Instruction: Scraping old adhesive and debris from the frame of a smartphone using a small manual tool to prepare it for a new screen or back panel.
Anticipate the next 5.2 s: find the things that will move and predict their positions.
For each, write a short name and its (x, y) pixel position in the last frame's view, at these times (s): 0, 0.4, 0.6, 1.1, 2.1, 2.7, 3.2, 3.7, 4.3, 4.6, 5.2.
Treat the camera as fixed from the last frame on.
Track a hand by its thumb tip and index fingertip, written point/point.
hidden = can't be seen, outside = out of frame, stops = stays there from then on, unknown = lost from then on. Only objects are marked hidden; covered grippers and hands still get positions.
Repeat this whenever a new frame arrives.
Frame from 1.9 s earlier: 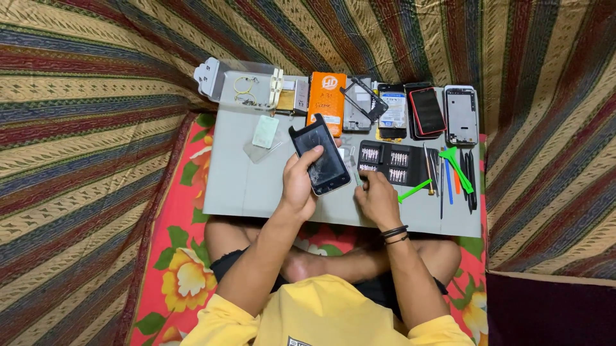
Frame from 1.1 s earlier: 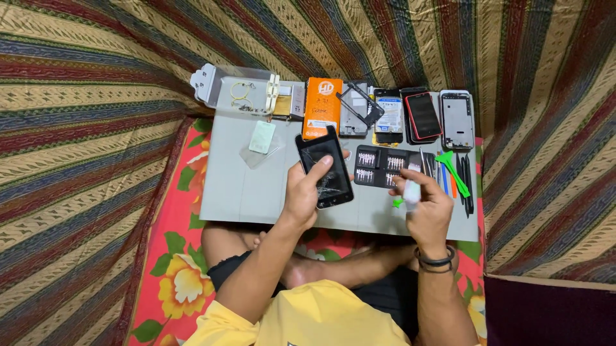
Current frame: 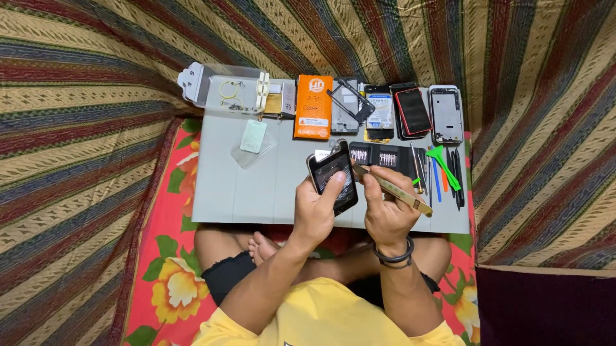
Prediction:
black smartphone with cracked screen: (334, 179) (336, 179) (336, 177) (337, 176) (342, 187) (336, 188) (354, 201) stops
flat metal pry tool: (393, 189) (385, 200) (377, 207) (390, 192) (415, 180) (419, 185) (402, 174) (409, 172) (404, 180) (399, 183) (400, 183)
small black phone earpiece cover: hidden hidden hidden hidden hidden hidden hidden (376, 169) (373, 176) (371, 181) (362, 183)
left hand: (343, 172)/(350, 170) (346, 176)/(349, 176) (346, 177)/(349, 175) (349, 174)/(349, 179) (356, 180)/(360, 190) (342, 176)/(336, 164) (368, 196)/(359, 193) (369, 205)/(360, 197) (370, 204)/(361, 196) (368, 204)/(361, 195) (364, 194)/(361, 183)
right hand: (370, 176)/(376, 170) (363, 174)/(369, 172) (356, 172)/(360, 174) (364, 169)/(369, 167) (386, 165)/(391, 158) (398, 169)/(397, 162) (390, 169)/(387, 148) (388, 174)/(396, 151) (375, 189)/(382, 171) (369, 192)/(377, 173) (369, 186)/(376, 175)

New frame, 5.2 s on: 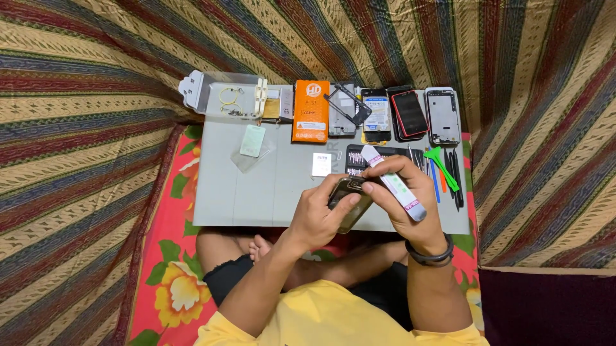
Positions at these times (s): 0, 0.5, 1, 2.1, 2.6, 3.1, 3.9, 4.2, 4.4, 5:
black smartphone with cracked screen: (350, 201) (350, 202) (349, 200) (347, 200) (347, 203) (341, 201) (336, 203) (329, 197) (329, 195) (327, 187)
flat metal pry tool: (393, 183) (390, 179) (390, 180) (386, 185) (382, 179) (386, 173) (381, 169) (398, 170) (383, 179) (363, 198)
small black phone earpiece cover: (356, 184) (356, 178) (357, 181) (348, 184) (346, 179) (343, 173) (336, 174) (326, 163) (326, 162) (318, 158)
left hand: (357, 195)/(355, 184) (360, 196)/(351, 172) (361, 198)/(353, 172) (356, 196)/(352, 176) (348, 186)/(348, 172) (341, 178)/(342, 170) (336, 172)/(335, 169) (321, 159)/(327, 160) (321, 160)/(325, 161) (321, 159)/(321, 156)
right hand: (362, 187)/(369, 176) (365, 180)/(366, 173) (362, 189)/(365, 174) (358, 187)/(356, 179) (359, 178)/(353, 174) (360, 177)/(361, 167) (355, 175)/(359, 156) (378, 174)/(383, 152) (382, 188)/(376, 156) (351, 201)/(352, 190)

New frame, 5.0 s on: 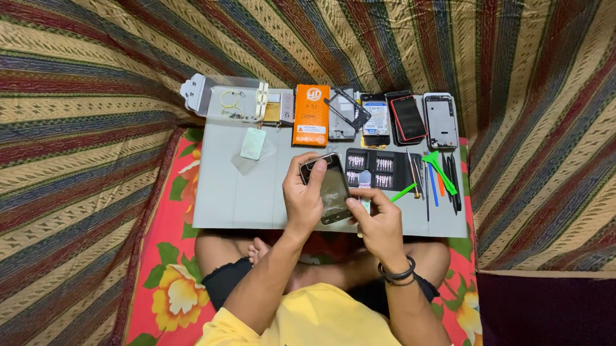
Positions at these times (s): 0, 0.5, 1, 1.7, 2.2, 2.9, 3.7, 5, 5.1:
black smartphone with cracked screen: (328, 189) (329, 189) (326, 186) (330, 190) (333, 189) (335, 193) (334, 188) (319, 173) (319, 173)
flat metal pry tool: (364, 202) (363, 202) (362, 191) (356, 177) (355, 174) (354, 172) (354, 178) (358, 193) (357, 191)
small black phone earpiece cover: (321, 161) (321, 162) (317, 158) (326, 165) (331, 166) (331, 170) (331, 163) (303, 144) (303, 144)
left hand: (323, 162)/(323, 160) (326, 168)/(327, 153) (319, 162)/(334, 161) (331, 172)/(337, 156) (337, 174)/(339, 154) (337, 177)/(340, 159) (336, 169)/(341, 152) (305, 149)/(314, 143) (307, 149)/(315, 140)
right hand: (352, 204)/(352, 194) (351, 202)/(351, 193) (353, 198)/(349, 191) (353, 182)/(347, 168) (355, 181)/(350, 165) (355, 180)/(351, 161) (358, 190)/(352, 167) (359, 201)/(351, 184) (358, 199)/(350, 183)

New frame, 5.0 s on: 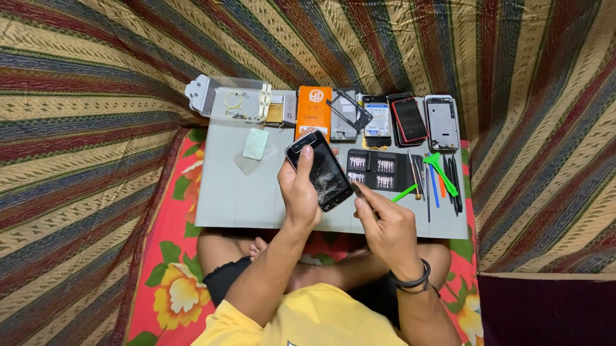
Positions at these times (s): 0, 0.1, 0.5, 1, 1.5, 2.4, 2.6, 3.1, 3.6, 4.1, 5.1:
flat metal pry tool: (358, 191) (357, 190) (356, 190) (351, 184) (349, 182) (355, 184) (352, 183) (352, 181) (351, 178) stops
left hand: (306, 148)/(315, 143) (308, 148)/(316, 140) (309, 149)/(313, 133) (304, 148)/(307, 134) (305, 148)/(309, 134) (314, 145)/(316, 139) (314, 144)/(311, 136) (321, 145)/(320, 137) (323, 147)/(323, 138) (324, 147)/(323, 138) (312, 139)/(312, 140)
right hand: (360, 199)/(351, 183) (358, 198)/(350, 182) (359, 194)/(350, 177) (354, 189)/(348, 178) (352, 188)/(345, 176) (359, 196)/(350, 180) (358, 191)/(349, 171) (357, 191)/(349, 172) (355, 186)/(346, 166) (358, 186)/(349, 166) (356, 186)/(345, 174)

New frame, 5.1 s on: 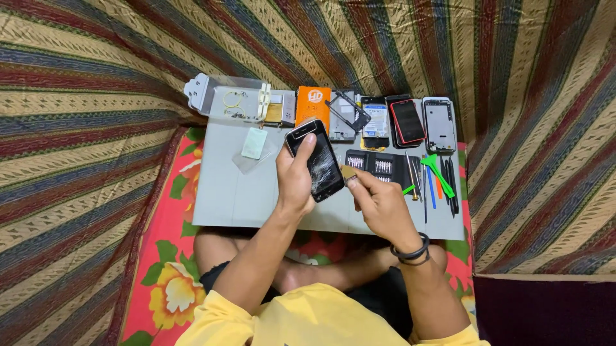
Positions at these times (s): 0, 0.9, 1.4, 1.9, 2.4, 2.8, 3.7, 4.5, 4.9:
black smartphone with cracked screen: (316, 161) (300, 151) (309, 159) (333, 178) (337, 183) (338, 183) (338, 180) (331, 176) (324, 171)
flat metal pry tool: (351, 175) (396, 179) (384, 185) (410, 175) (399, 169) (395, 174) (396, 185) (386, 194) (384, 196)
small black phone earpiece cover: (304, 131) (276, 124) (292, 128) (327, 149) (334, 159) (335, 161) (335, 160) (325, 153) (314, 142)
left hand: (312, 137)/(312, 139) (283, 125)/(296, 116) (291, 128)/(300, 118) (328, 153)/(334, 137) (337, 163)/(345, 146) (339, 165)/(346, 147) (341, 166)/(348, 146) (327, 158)/(335, 140) (317, 147)/(325, 130)
right hand: (355, 184)/(345, 173) (398, 181)/(383, 165) (386, 183)/(381, 162) (389, 162)/(379, 152) (371, 158)/(373, 150) (367, 160)/(372, 154) (360, 158)/(361, 158) (353, 171)/(352, 172) (352, 175)/(352, 176)

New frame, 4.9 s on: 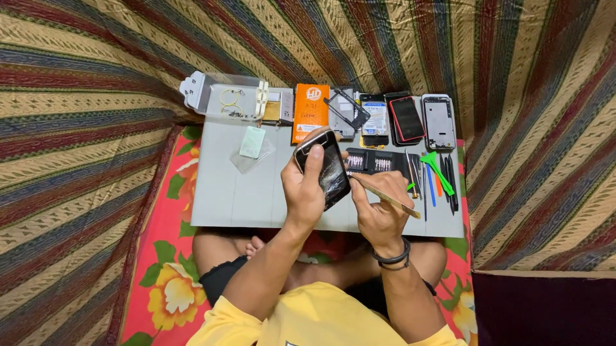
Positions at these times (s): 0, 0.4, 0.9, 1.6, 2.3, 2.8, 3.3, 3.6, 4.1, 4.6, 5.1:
black smartphone with cracked screen: (323, 171) (323, 169) (321, 166) (318, 162) (320, 165) (319, 167) (322, 173) (319, 168) (329, 177) (333, 182) (337, 181)
flat metal pry tool: (384, 196) (387, 199) (387, 198) (389, 181) (384, 197) (380, 201) (378, 199) (377, 197) (381, 192) (383, 178) (387, 173)
small black phone earpiece cover: (314, 142) (312, 139) (311, 136) (306, 130) (308, 134) (307, 138) (312, 144) (308, 139) (322, 150) (326, 153) (332, 157)
left hand: (316, 147)/(324, 130) (315, 146)/(324, 133) (313, 142)/(322, 128) (309, 135)/(322, 128) (311, 139)/(319, 124) (309, 142)/(318, 128) (313, 147)/(323, 136) (311, 145)/(319, 134) (327, 152)/(335, 137) (329, 157)/(337, 143) (335, 159)/(343, 144)
right hand: (352, 175)/(353, 177) (354, 179)/(354, 179) (354, 183)/(353, 184) (358, 186)/(356, 186) (352, 178)/(353, 178) (349, 179)/(350, 180) (348, 176)/(349, 179) (348, 173)/(347, 175) (351, 170)/(353, 169) (352, 157)/(352, 159) (354, 150)/(356, 150)

